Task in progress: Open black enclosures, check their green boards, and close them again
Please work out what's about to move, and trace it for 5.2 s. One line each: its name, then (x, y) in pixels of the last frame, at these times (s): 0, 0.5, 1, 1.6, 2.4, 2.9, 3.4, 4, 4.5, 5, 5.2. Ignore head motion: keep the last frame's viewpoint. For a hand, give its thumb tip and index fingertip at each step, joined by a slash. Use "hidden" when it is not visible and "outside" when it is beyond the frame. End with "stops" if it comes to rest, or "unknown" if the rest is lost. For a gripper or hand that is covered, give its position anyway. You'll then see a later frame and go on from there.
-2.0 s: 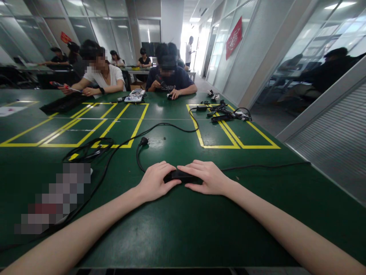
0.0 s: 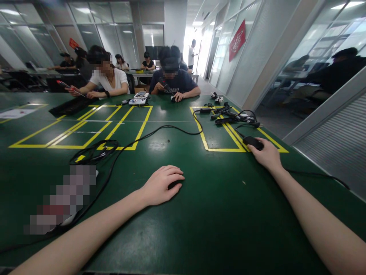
black enclosure base: hidden (254, 145) (251, 145) (251, 148) (252, 147) (252, 147) (248, 148) (204, 167) (190, 193) (190, 190) (190, 189)
black enclosure lid: hidden (255, 142) (254, 142) (261, 142) (261, 143) (261, 142) (257, 144) (212, 159) (187, 172) (183, 166) (183, 165)
green circuit board with power cord: hidden hidden hidden (253, 145) (256, 142) (264, 142) (255, 144) (209, 159) (190, 180) (190, 175) (191, 175)
left hand: (181, 185)/(186, 182) (180, 185)/(185, 182) (180, 185)/(185, 183) (181, 185)/(185, 183) (180, 185)/(185, 184) (181, 185)/(185, 183) (181, 185)/(186, 183) (181, 184)/(186, 183) (182, 186)/(186, 175) (180, 181)/(183, 170) (180, 181)/(183, 169)

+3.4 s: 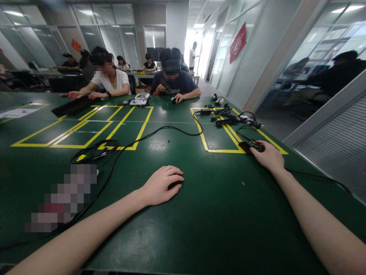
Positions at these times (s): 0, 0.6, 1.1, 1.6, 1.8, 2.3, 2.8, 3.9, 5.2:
black enclosure base: (248, 149) (203, 167) (190, 192) (190, 189) stops
black enclosure lid: (257, 145) (212, 159) (187, 172) (183, 166) (183, 165) (185, 166) (186, 163) stops
green circuit board with power cord: (254, 145) (209, 159) (190, 180) (190, 176) (190, 175) (190, 177) (189, 179) (187, 175) (187, 172)
left hand: (180, 186)/(186, 184) (181, 185)/(186, 183) (182, 186)/(186, 175) (180, 181)/(183, 170) (180, 182)/(183, 170) (180, 185)/(183, 167) (175, 174)/(176, 168) (179, 180)/(182, 171) (171, 172)/(177, 170)
right hand: (249, 147)/(252, 142) (207, 164)/(203, 154) (191, 186)/(183, 176) (191, 182)/(184, 169) (191, 180)/(186, 171) (191, 181)/(187, 173) (190, 185)/(184, 177) (189, 179)/(185, 170) (191, 180)/(191, 162)

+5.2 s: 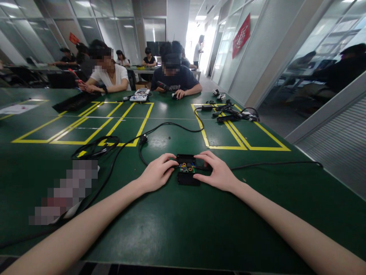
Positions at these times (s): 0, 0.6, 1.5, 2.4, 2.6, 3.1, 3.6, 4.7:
green circuit board with power cord: (187, 168) (186, 167) (186, 167) (187, 178) (186, 173) stops
left hand: (171, 168)/(178, 167) (171, 169)/(177, 167) (172, 168)/(174, 168) (174, 176)/(173, 177) (173, 173)/(173, 175) (174, 175)/(176, 174) (175, 172)/(179, 170) (174, 173)/(176, 174)
right hand: (191, 177)/(191, 159) (193, 188)/(190, 162) (201, 168)/(198, 169) (199, 178)/(200, 179) (198, 173)/(197, 175) (197, 181)/(196, 176) (199, 169)/(198, 175) (195, 170)/(198, 175)

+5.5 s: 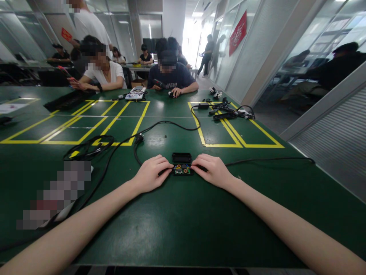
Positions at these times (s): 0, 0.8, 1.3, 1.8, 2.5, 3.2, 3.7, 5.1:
black enclosure lid: (182, 157) (182, 157) (181, 158) (182, 159) (183, 160) (182, 160) (182, 161) (183, 167)
left hand: (171, 169)/(174, 170) (168, 169)/(172, 172) (174, 175)/(176, 157) (174, 176)/(176, 161) (172, 174)/(177, 154) (173, 174)/(178, 155) (173, 174)/(178, 155) (173, 177)/(176, 168)
right hand: (192, 166)/(191, 169) (196, 171)/(191, 173) (192, 162)/(187, 158) (192, 161)/(193, 163) (192, 163)/(189, 155) (192, 163)/(188, 155) (192, 163)/(188, 156) (193, 163)/(189, 163)

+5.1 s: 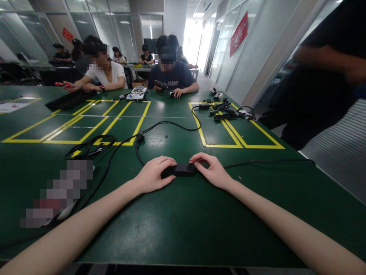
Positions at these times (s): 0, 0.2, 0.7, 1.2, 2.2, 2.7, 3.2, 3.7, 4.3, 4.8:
left hand: (174, 177)/(177, 168) (174, 176)/(177, 169) (174, 174)/(177, 167) (174, 176)/(176, 168) (176, 174)/(176, 168) (177, 175)/(179, 164) (178, 174)/(180, 166) (179, 176)/(180, 167) (180, 177)/(181, 168) (183, 179)/(183, 171)
right hand: (194, 163)/(190, 163) (193, 171)/(188, 166) (193, 176)/(183, 167) (194, 176)/(184, 167) (188, 174)/(183, 168) (188, 173)/(183, 168) (186, 175)/(184, 168) (184, 176)/(184, 169) (183, 178)/(183, 169) (187, 177)/(183, 170)

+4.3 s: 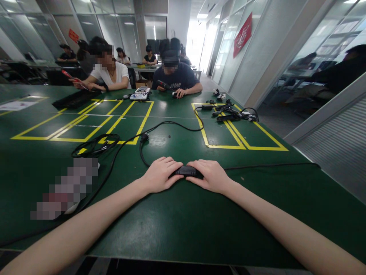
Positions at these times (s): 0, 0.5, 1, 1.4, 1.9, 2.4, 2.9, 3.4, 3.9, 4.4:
black enclosure base: (186, 173) (188, 174) (185, 176) (186, 174) (187, 174) (200, 160) (269, 130) (259, 142) (255, 144) (256, 146)
black enclosure lid: (186, 170) (188, 171) (185, 172) (186, 171) (187, 170) (200, 156) (272, 127) (260, 138) (257, 141) (264, 142)
left hand: (183, 176)/(184, 167) (186, 178)/(186, 170) (187, 182)/(182, 174) (184, 179)/(181, 172) (186, 177)/(182, 170) (179, 169)/(183, 160) (179, 175)/(185, 173) (179, 177)/(186, 172) (179, 177)/(186, 175) (180, 177)/(185, 177)
right hand: (186, 177)/(186, 169) (190, 176)/(186, 169) (195, 174)/(186, 170) (190, 179)/(185, 167) (189, 180)/(179, 170) (200, 165)/(192, 152) (261, 129)/(274, 118) (253, 141)/(259, 135) (252, 144)/(255, 138) (268, 141)/(267, 141)

